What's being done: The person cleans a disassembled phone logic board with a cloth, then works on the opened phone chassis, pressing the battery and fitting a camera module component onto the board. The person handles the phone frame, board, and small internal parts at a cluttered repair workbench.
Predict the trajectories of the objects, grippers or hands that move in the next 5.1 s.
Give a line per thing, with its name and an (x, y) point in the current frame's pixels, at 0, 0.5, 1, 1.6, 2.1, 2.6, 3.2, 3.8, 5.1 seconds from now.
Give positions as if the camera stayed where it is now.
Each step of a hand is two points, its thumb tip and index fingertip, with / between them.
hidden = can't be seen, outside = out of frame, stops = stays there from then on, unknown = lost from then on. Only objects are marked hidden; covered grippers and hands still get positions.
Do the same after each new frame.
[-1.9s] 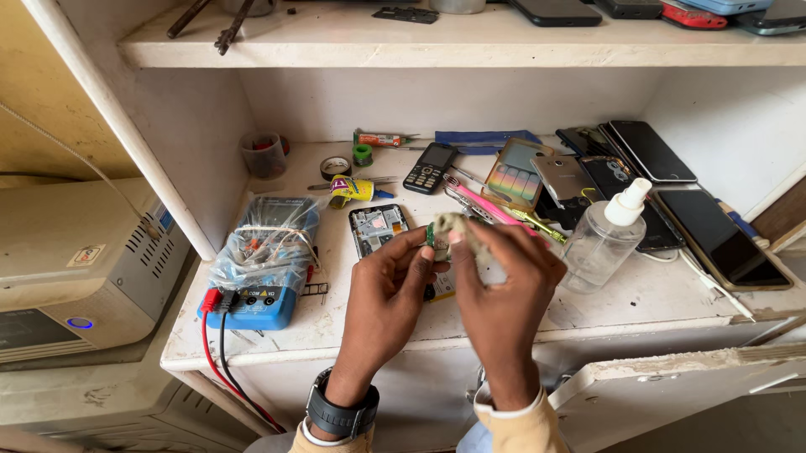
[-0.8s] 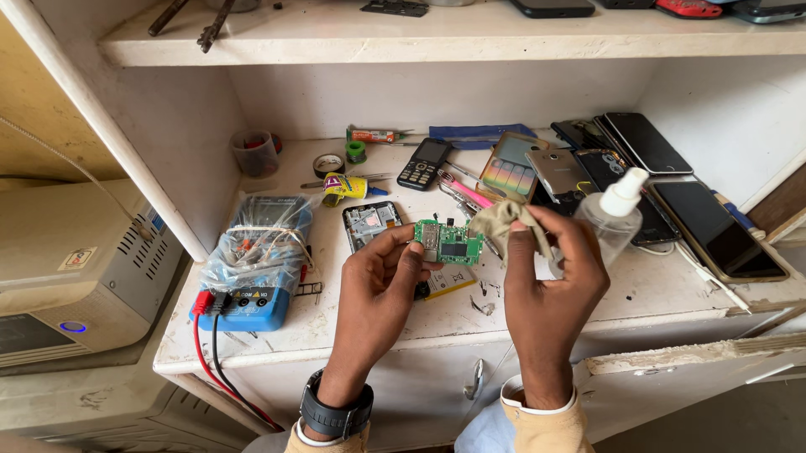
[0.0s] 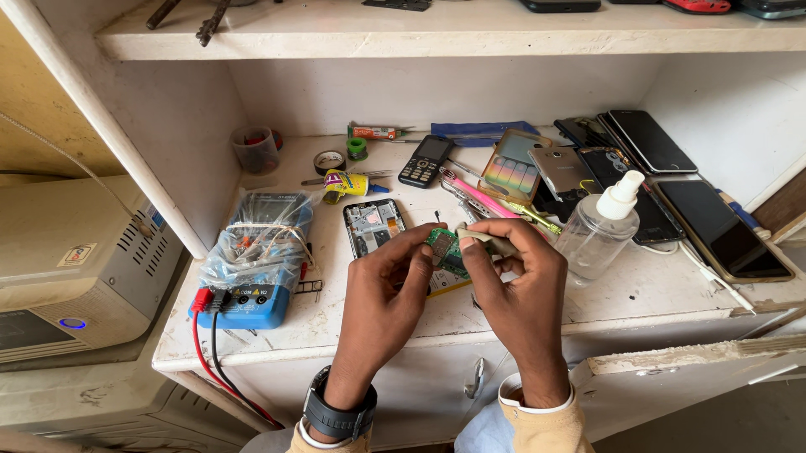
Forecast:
green phone logic board: (450, 249) (460, 253) (462, 253) (432, 253) stops
left hand: (427, 251)/(439, 231) (428, 248)/(440, 229) (431, 247)/(443, 226) (439, 254)/(440, 237) (433, 250)/(437, 227) (439, 254)/(445, 239) (446, 259)/(448, 238) stops
right hand: (465, 240)/(470, 229) (499, 223)/(491, 216) (506, 243)/(476, 237) (452, 256)/(453, 245) (485, 245)/(484, 227) (458, 258)/(460, 238) (471, 239)/(472, 225) (468, 256)/(473, 224) (490, 237)/(488, 220)

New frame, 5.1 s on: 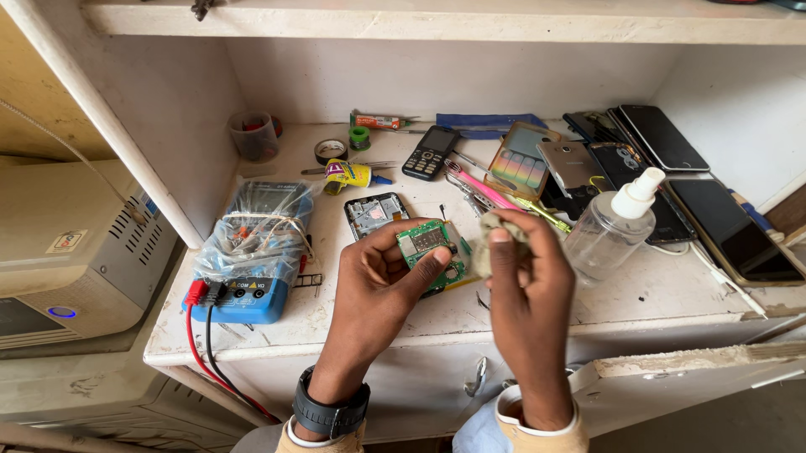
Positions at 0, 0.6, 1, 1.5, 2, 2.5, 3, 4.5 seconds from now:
beige cleaning cloth: (491, 243) (486, 269) (483, 262) (479, 264) (482, 267) (496, 275) (498, 274) (481, 270)
right hand: (494, 234)/(492, 216) (466, 272)/(468, 254) (475, 258)/(476, 246) (473, 256)/(468, 245) (468, 260)/(465, 240) (472, 274)/(472, 253) (470, 275)/(473, 250) (467, 263)/(467, 244)

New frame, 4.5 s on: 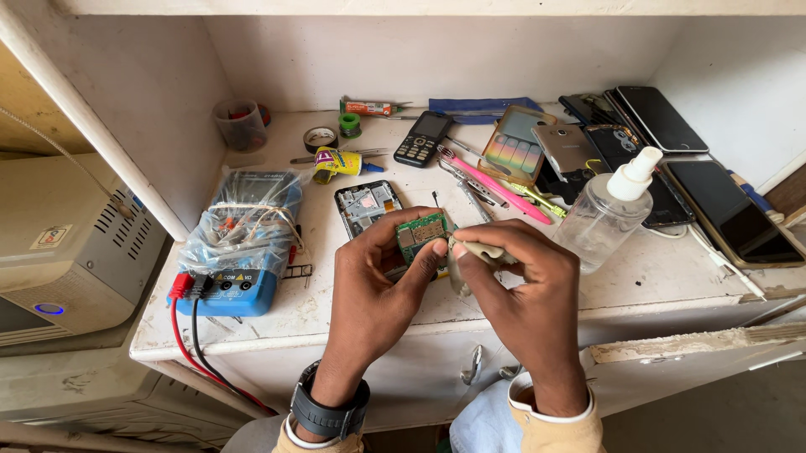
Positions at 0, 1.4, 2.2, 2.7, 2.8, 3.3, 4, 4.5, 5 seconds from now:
green phone logic board: (424, 240) (422, 240) (423, 240) (415, 239) (413, 239) (411, 232) (437, 202) (436, 219) (438, 212)
beige cleaning cloth: (476, 258) (482, 265) (482, 255) (459, 253) (470, 254) (459, 265) (452, 266) (485, 241) (470, 240)
left hand: (443, 246)/(439, 217) (442, 246)/(436, 216) (441, 246)/(433, 220) (435, 244)/(427, 217) (432, 239)/(422, 206) (403, 221)/(396, 183) (422, 239)/(422, 191) (417, 228)/(418, 191) (432, 247)/(419, 187)
right hand: (462, 251)/(461, 232) (465, 269)/(465, 240) (468, 255)/(471, 225) (447, 259)/(448, 231) (457, 254)/(458, 230) (456, 247)/(455, 229) (435, 265)/(437, 234) (494, 230)/(511, 223) (466, 239)/(476, 218)

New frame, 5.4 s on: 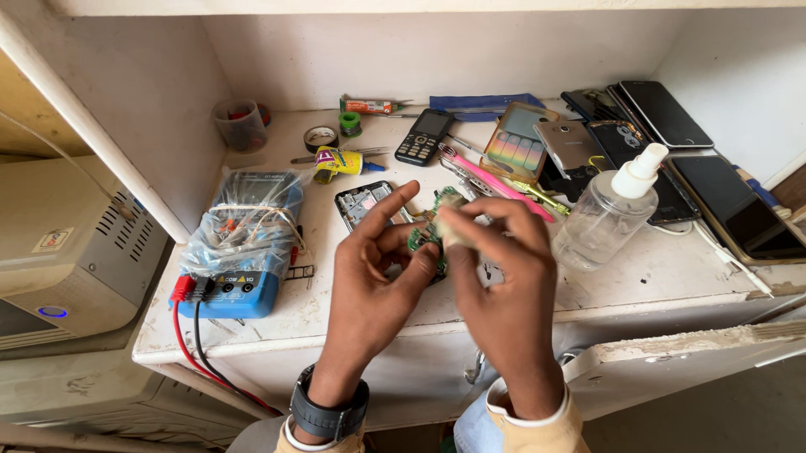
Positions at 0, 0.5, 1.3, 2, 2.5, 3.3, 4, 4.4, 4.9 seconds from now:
green phone logic board: (435, 226) (429, 237) (439, 224) (459, 222) (461, 227) (466, 235) (489, 252) (592, 376) (576, 337)
beige cleaning cloth: (453, 221) (450, 220) (497, 221) hidden hidden (475, 214) stops
left hand: (434, 252)/(414, 185) (436, 259)/(413, 179) (420, 251)/(404, 181) (421, 235)/(404, 191) (426, 238)/(414, 196) (433, 249)/(422, 208) (476, 299)/(442, 229) (505, 417)/(501, 347) outside/(506, 390)
right hand: (457, 245)/(444, 207) (457, 246)/(439, 212) (478, 224)/(493, 183) (489, 227)/(486, 211) (489, 232)/(496, 205) (496, 240)/(504, 205) (520, 255)/(532, 218) (639, 343)/(666, 303) (684, 384)/(730, 339)

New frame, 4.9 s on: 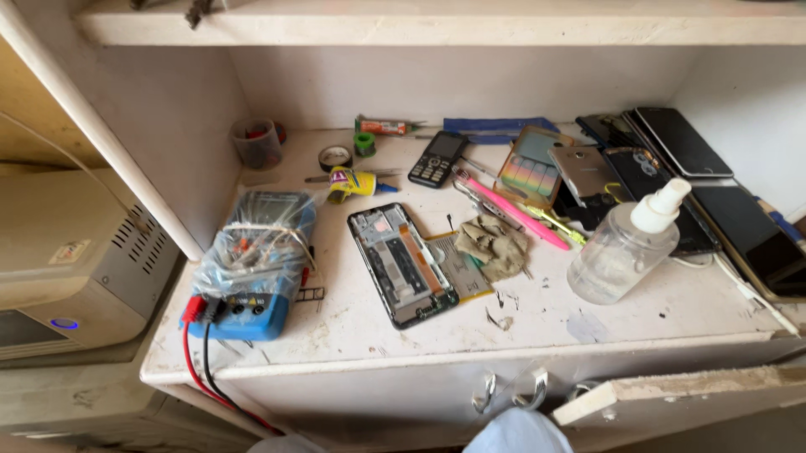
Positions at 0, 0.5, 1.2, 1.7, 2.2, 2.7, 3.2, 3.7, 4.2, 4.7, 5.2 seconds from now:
green phone logic board: (593, 374) (577, 337) (451, 243) (433, 240) (441, 243) (389, 218) (367, 211) (332, 209) (334, 206) (355, 204) (461, 217)
beige cleaning cloth: (492, 245) (492, 245) (492, 245) (492, 245) (492, 245) (492, 245) (492, 245) (482, 238) (472, 181) (444, 182) (451, 169)
left hand: outside/(522, 435) (548, 412)/(445, 290) (467, 277)/(444, 240) (415, 247)/(427, 232) (425, 252)/(429, 226) (374, 233)/(377, 215) (352, 235)/(345, 201) (314, 237)/(306, 201) (317, 230)/(309, 196) (339, 227)/(334, 193) (389, 233)/(368, 193)
right hand: (708, 431)/(758, 385) (618, 354)/(678, 318) (431, 283)/(464, 253) (481, 266)/(515, 223) (476, 262)/(494, 225) (489, 266)/(486, 255) (495, 257)/(498, 216) (471, 245)/(470, 233) (495, 162)/(484, 147) (440, 215)/(450, 164) (476, 227)/(485, 210)

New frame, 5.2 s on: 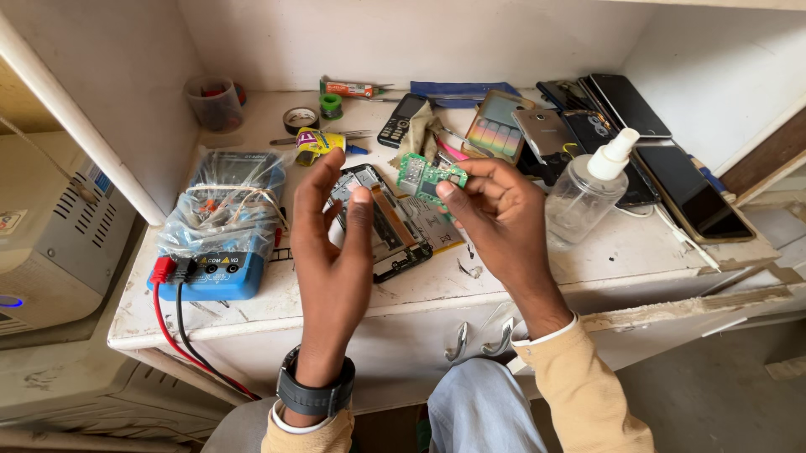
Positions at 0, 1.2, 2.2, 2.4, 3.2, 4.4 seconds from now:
opened phone chassis: (384, 224) (384, 224) (375, 203) (361, 192) (331, 162) (348, 162)
clear spray bottle: (584, 193) (584, 193) (584, 193) (584, 193) (584, 193) (569, 181)
left hand: (362, 194)/(339, 155) (428, 222)/(354, 167) (396, 212)/(342, 126) (381, 207)/(336, 127) (348, 155)/(326, 131) (356, 143)/(374, 124)
right hand: (445, 189)/(454, 173) (455, 179)/(461, 165) (447, 172)/(451, 160) (449, 173)/(453, 159) (428, 194)/(437, 184) (528, 176)/(592, 117)

